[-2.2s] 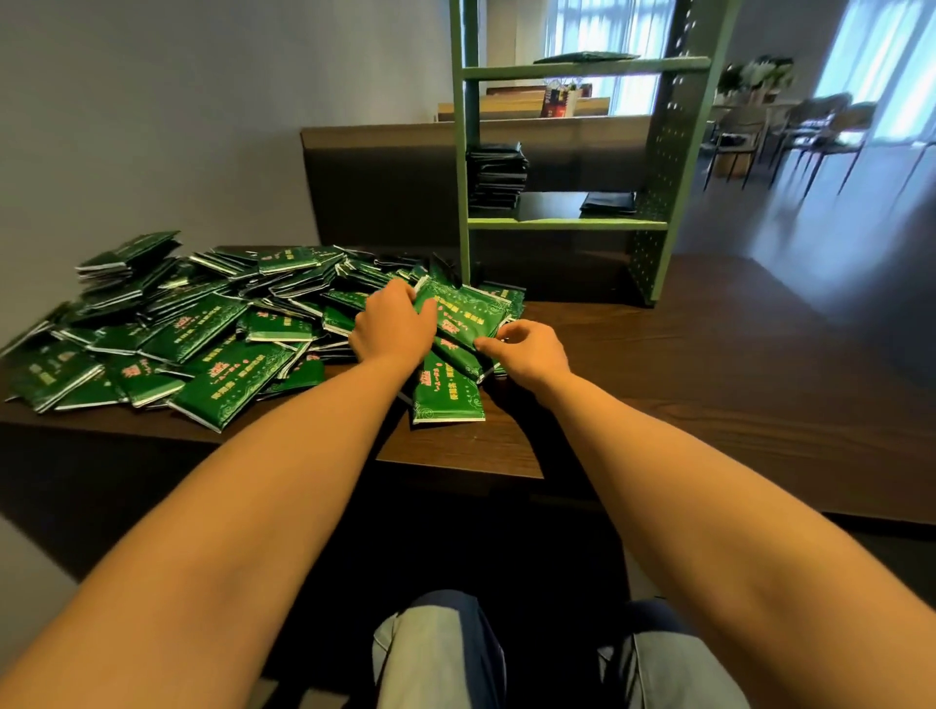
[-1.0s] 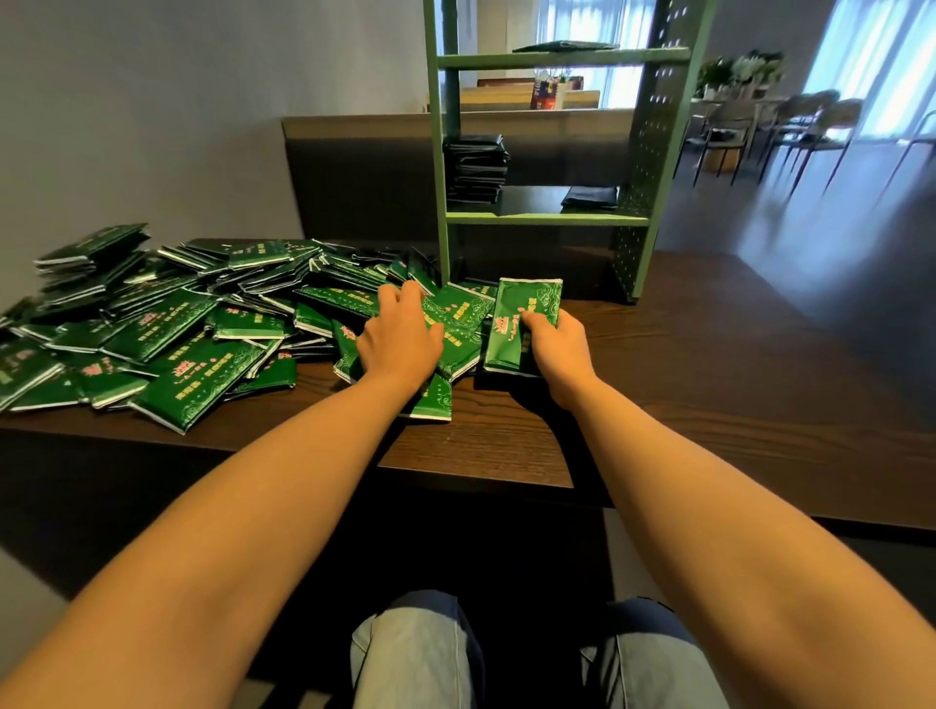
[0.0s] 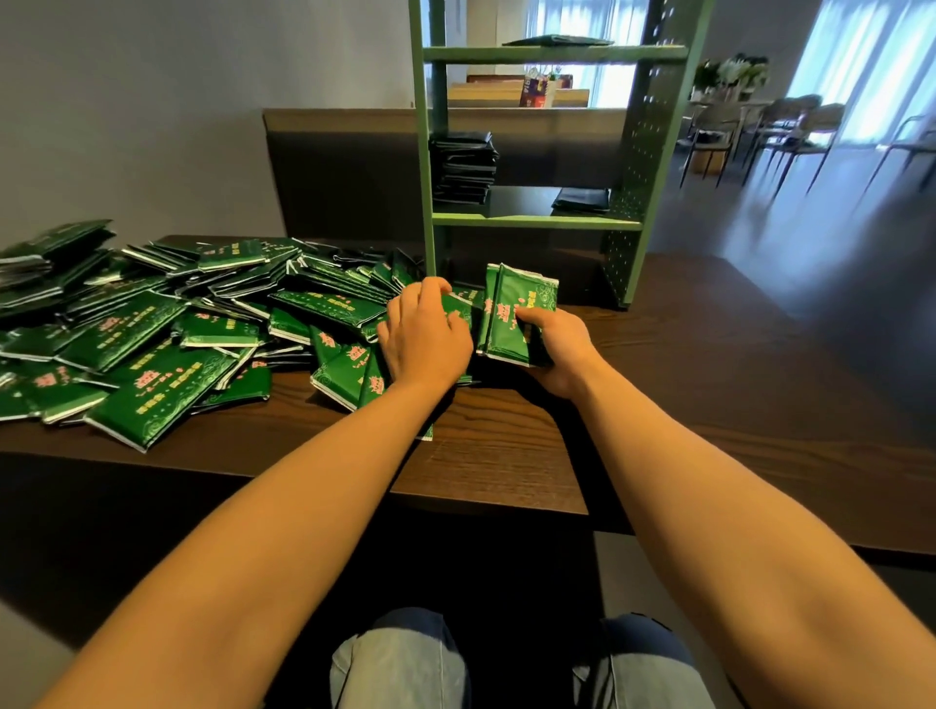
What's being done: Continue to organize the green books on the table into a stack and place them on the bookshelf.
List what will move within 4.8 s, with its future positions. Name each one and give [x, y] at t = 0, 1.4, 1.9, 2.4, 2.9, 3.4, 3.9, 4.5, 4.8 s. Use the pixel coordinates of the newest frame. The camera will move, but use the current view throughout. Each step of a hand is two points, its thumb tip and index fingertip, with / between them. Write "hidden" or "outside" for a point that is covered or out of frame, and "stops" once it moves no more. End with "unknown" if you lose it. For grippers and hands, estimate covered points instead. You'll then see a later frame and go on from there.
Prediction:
stack of green booklets: [516, 314] [500, 317] [476, 332] [487, 311] [520, 305] [521, 314] [531, 320] [539, 302] [535, 310]
green booklet: [426, 427] [426, 427] [410, 404] [430, 318] hidden hidden hidden hidden hidden
green booklet: hidden hidden hidden hidden hidden [469, 310] [502, 279] hidden hidden
left hand: [451, 316]/[447, 291] [455, 283]/[456, 271] [430, 365]/[383, 323] [426, 267]/[433, 254] [448, 266]/[443, 257] [464, 299]/[456, 306] [478, 288]/[478, 274] [469, 324]/[436, 315] [468, 313]/[450, 312]
right hand: [509, 319]/[504, 315] [494, 306]/[495, 302] [472, 318]/[475, 319] [486, 303]/[463, 307] [518, 293]/[519, 290] [523, 298]/[537, 296] [547, 282]/[540, 294] [542, 295]/[566, 280] [538, 300]/[559, 286]

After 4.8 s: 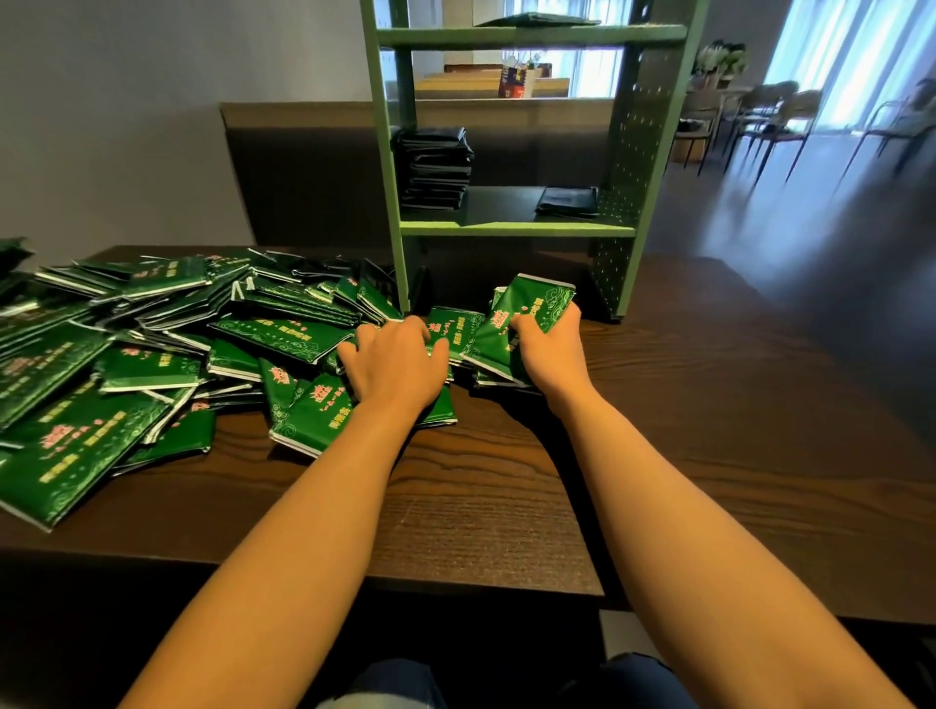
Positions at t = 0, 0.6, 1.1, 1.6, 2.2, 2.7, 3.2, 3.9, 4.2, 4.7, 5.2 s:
stack of green booklets: [519, 329] [508, 335] [528, 324] [509, 335] [515, 337] [493, 354] [500, 333] [494, 335] [489, 340] [480, 347] [477, 358]
green booklet: hidden [450, 345] [443, 293] hidden hidden hidden hidden hidden hidden hidden hidden
green booklet: hidden hidden hidden hidden [444, 335] [484, 312] hidden hidden hidden hidden hidden
green booklet: hidden hidden [321, 410] [321, 410] [321, 410] [321, 410] [321, 410] [321, 410] [329, 418] [341, 429] [390, 376]
left hand: [443, 337]/[424, 334] [457, 340]/[448, 322] [415, 311]/[422, 283] [445, 312]/[453, 296] [433, 343]/[431, 308] [462, 314]/[458, 294] [467, 330]/[459, 291] [443, 302]/[455, 286] [397, 338]/[399, 335] [367, 399]/[332, 370] [369, 332]/[384, 315]
right hand: [522, 319]/[545, 301] [498, 325]/[514, 312] [533, 312]/[556, 300] [512, 316]/[537, 306] [521, 316]/[547, 301] [516, 272]/[514, 303] [499, 310]/[518, 303] [478, 350]/[509, 302] [472, 348]/[475, 325] [466, 350]/[490, 319] [462, 353]/[459, 344]

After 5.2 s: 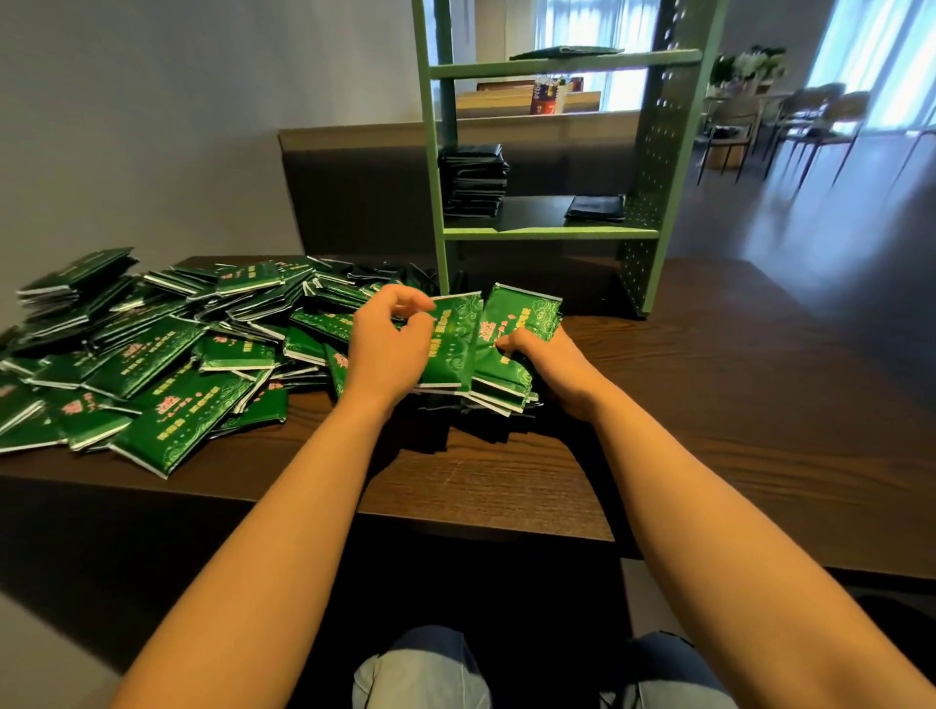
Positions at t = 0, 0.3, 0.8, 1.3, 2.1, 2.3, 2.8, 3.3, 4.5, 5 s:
stack of green booklets: [512, 345] [508, 349] [541, 323] [534, 326] [543, 323] [540, 324] [540, 322] [534, 330] stops
green booklet: [446, 342] [500, 322] hidden hidden hidden hidden hidden hidden hidden hidden
green booklet: hidden hidden hidden [442, 355] [454, 328] [468, 348] [475, 339] [487, 304] hidden hidden
left hand: [420, 320]/[433, 305] [497, 325]/[477, 278] [448, 355]/[431, 331] [468, 371]/[423, 346] [430, 323]/[438, 299] [468, 330]/[471, 331] [473, 337]/[469, 351] [474, 320]/[479, 318] [535, 290]/[506, 269] [512, 257]/[489, 288]
right hand: [498, 340]/[496, 333] [517, 302]/[492, 312] [545, 307]/[558, 306] [541, 308]/[556, 308] [548, 305]/[563, 307] [544, 306]/[558, 308] [544, 307]/[569, 311] [528, 303]/[544, 301] [533, 360]/[542, 295] [519, 351]/[525, 294]

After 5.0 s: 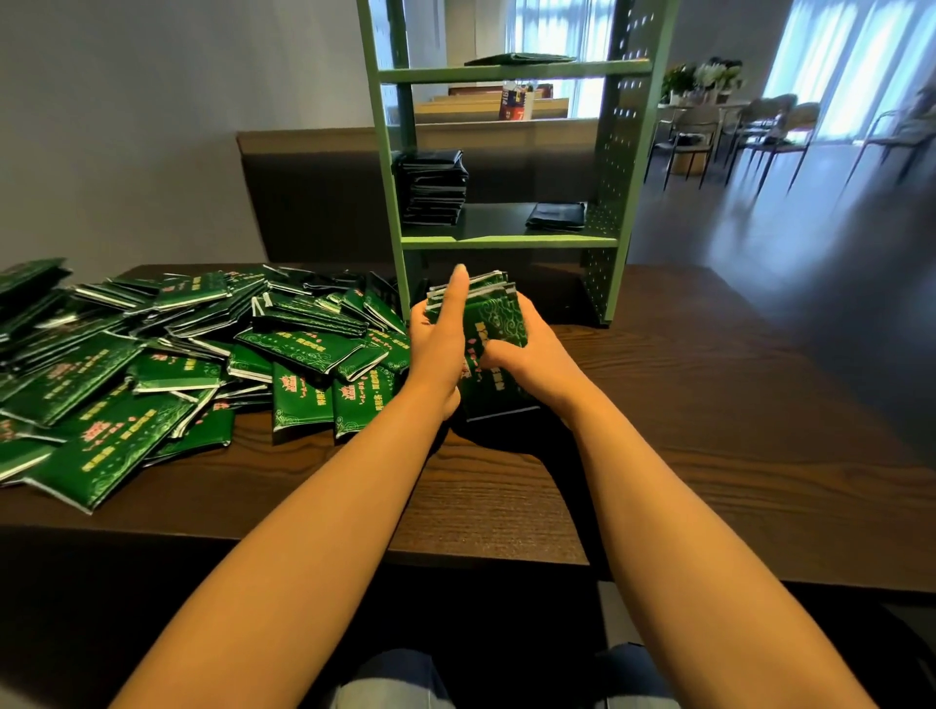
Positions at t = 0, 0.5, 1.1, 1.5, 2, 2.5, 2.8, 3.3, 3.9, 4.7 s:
stack of green booklets: [490, 345] [498, 382] [509, 381] [505, 380] [501, 351] [502, 338] [523, 284] [555, 179] [561, 174] [552, 179]
left hand: [466, 268]/[447, 299] [490, 340]/[487, 277] [475, 390]/[484, 341] [476, 403]/[486, 346] [483, 360]/[485, 277] [487, 318]/[489, 340] [517, 257]/[511, 288] [537, 156]/[521, 162] [531, 161]/[524, 171] [551, 215]/[530, 196]
right hand: [477, 364]/[484, 304] [487, 385]/[490, 319] [524, 399]/[510, 348] [515, 404]/[506, 346] [500, 382]/[512, 337] [494, 341]/[485, 353] [519, 278]/[510, 300] [542, 153]/[562, 180] [578, 141]/[576, 161] [560, 167]/[552, 182]

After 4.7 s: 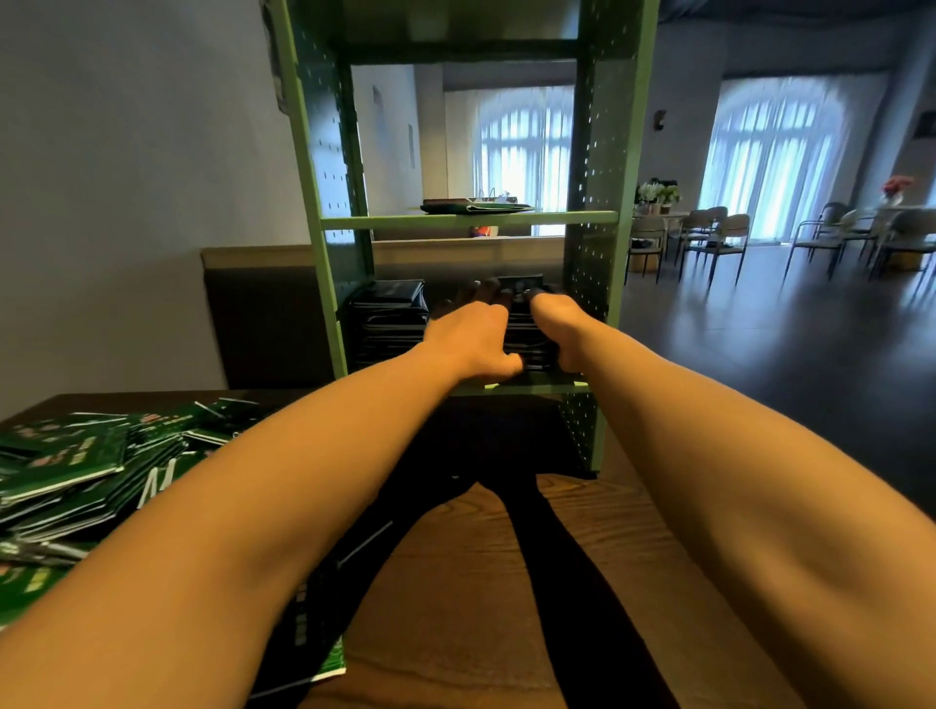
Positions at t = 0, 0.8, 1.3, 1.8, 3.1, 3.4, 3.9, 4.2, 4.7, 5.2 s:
stack of green booklets: [519, 322] [461, 318] [455, 319] [449, 315] [439, 341] stops
stack of green booklets: hidden hidden hidden hidden [320, 613] [344, 653] [394, 608] [396, 582] [379, 564] [380, 573]
left hand: [521, 357]/[496, 336] [447, 356]/[452, 284] [450, 360]/[443, 291] [459, 340]/[442, 308] [329, 641]/[327, 605] [352, 664]/[352, 687] [370, 592]/[364, 553] [362, 574]/[367, 526] [247, 589]/[242, 548] [212, 592]/[227, 589]
right hand: [528, 303]/[520, 316] [472, 283]/[467, 301] [462, 276]/[450, 302] [497, 303]/[493, 307] [327, 602]/[363, 603] [363, 603]/[376, 598] [423, 593]/[419, 586] [422, 563]/[417, 547] [400, 563]/[432, 505] [402, 564]/[421, 516]

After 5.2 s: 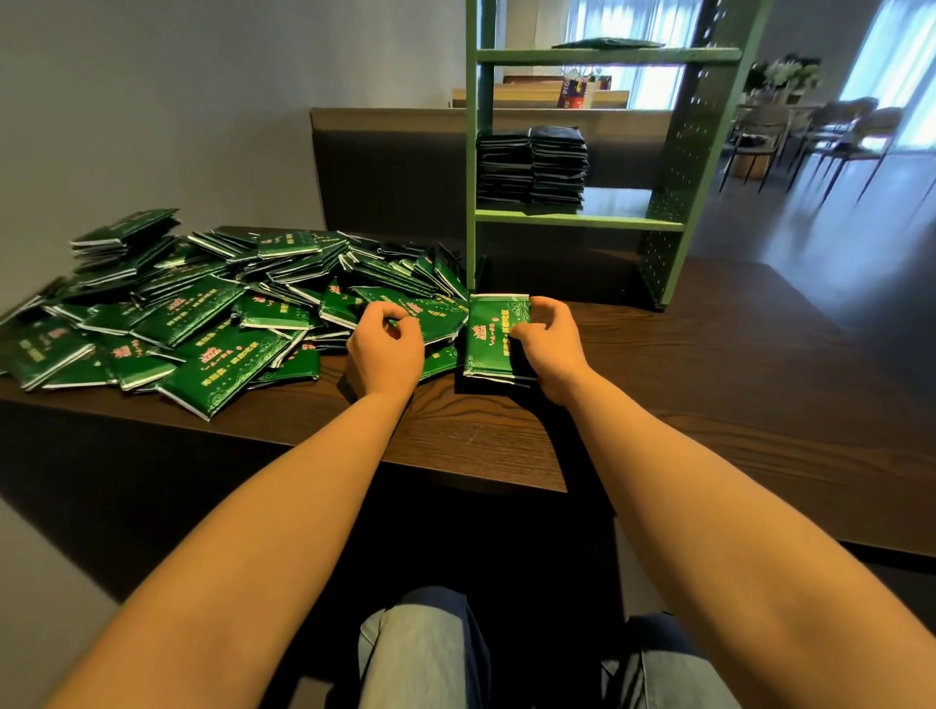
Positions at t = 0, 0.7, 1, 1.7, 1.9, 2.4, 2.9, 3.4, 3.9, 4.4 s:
stack of green booklets: [497, 336] [536, 327] [532, 330] [520, 317] [515, 317] [512, 329] [521, 323] [509, 324] [507, 334] [509, 340]
green booklet: [431, 358] [477, 315] [485, 308] hidden hidden hidden hidden hidden hidden hidden
green booklet: hidden hidden [413, 311] [413, 311] [413, 311] [416, 311] [459, 325] [476, 315] hidden hidden
green booklet: hidden hidden hidden [405, 341] [405, 341] [405, 341] [405, 341] [405, 341] [419, 342] [451, 316]
left hand: [399, 320]/[407, 320] [457, 334]/[455, 310] [471, 339]/[482, 330] [486, 280]/[518, 317] [481, 284]/[495, 332] [455, 329]/[434, 310] [444, 317]/[444, 343] [460, 299]/[473, 304] [411, 344]/[384, 317] [431, 313]/[431, 300]
right hand: [513, 332]/[527, 307] [547, 332]/[535, 316] [536, 326]/[526, 322] [518, 308]/[520, 302] [510, 313]/[504, 319] [512, 315]/[527, 311] [520, 317]/[518, 322] [513, 315]/[515, 318] [516, 320]/[537, 306] [523, 323]/[547, 294]

